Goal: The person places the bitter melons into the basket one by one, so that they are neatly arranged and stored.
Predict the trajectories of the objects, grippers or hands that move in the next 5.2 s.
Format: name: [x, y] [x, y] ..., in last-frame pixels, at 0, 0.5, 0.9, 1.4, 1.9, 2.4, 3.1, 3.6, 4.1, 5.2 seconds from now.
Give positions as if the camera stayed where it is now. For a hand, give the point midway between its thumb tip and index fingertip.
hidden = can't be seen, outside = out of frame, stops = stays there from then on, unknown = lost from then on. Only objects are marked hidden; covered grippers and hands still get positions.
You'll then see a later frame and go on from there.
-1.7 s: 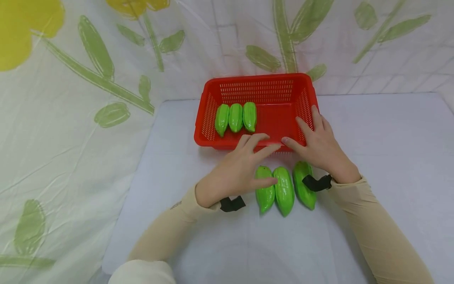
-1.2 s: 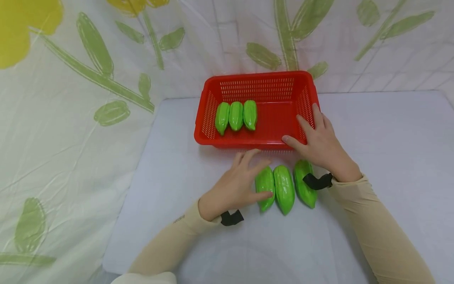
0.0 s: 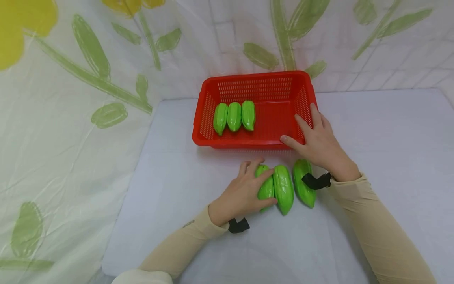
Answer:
green toy bitter melon: [265, 188] [265, 188] [265, 188] [265, 188] [264, 185] [262, 181] [270, 171] [269, 145] [274, 121] [274, 101]
left hand: [273, 186] [273, 187] [273, 186] [272, 186] [271, 184] [269, 181] [281, 175] [280, 145] [284, 119] [280, 96]

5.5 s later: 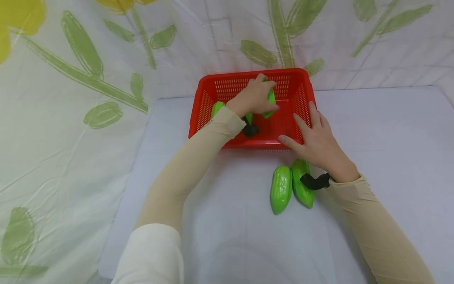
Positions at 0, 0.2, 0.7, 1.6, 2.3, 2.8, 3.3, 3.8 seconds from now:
green toy bitter melon: [270, 102] [268, 102] [265, 110] [260, 116] [258, 112] stops
left hand: [275, 95] [273, 98] [272, 103] [270, 109] [273, 103] [276, 97] [280, 108] [286, 133]

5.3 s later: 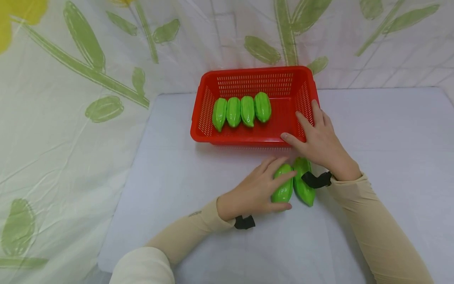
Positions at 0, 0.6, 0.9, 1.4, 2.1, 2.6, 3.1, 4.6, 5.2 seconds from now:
green toy bitter melon: [282, 186] [283, 186] [284, 186] [283, 186] [284, 184] [282, 179] [280, 167] [284, 105] [285, 100]
left hand: [291, 190] [293, 195] [292, 197] [290, 196] [290, 195] [289, 191] [289, 178] [293, 109] [292, 100]

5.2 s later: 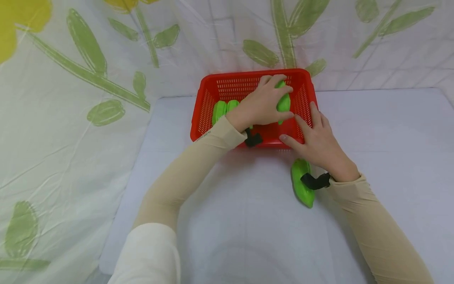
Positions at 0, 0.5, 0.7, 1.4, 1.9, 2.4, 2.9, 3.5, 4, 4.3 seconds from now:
green toy bitter melon: [283, 102] [283, 104] [283, 105] [279, 118] stops
left hand: [290, 102] [288, 101] [288, 103] [285, 113] [285, 118] [284, 118] [284, 118] [286, 115] [290, 98] unknown

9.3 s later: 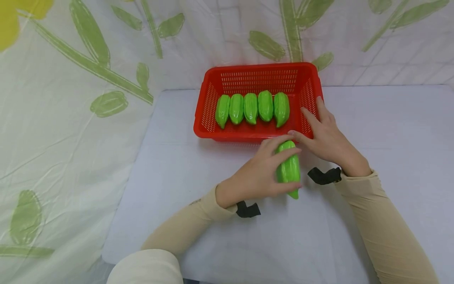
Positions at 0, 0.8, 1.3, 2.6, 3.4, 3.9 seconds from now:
green toy bitter melon: [289, 168] [295, 113] [297, 95] [300, 105] stops
left hand: [299, 169] [305, 108] [306, 87] [308, 97] unknown

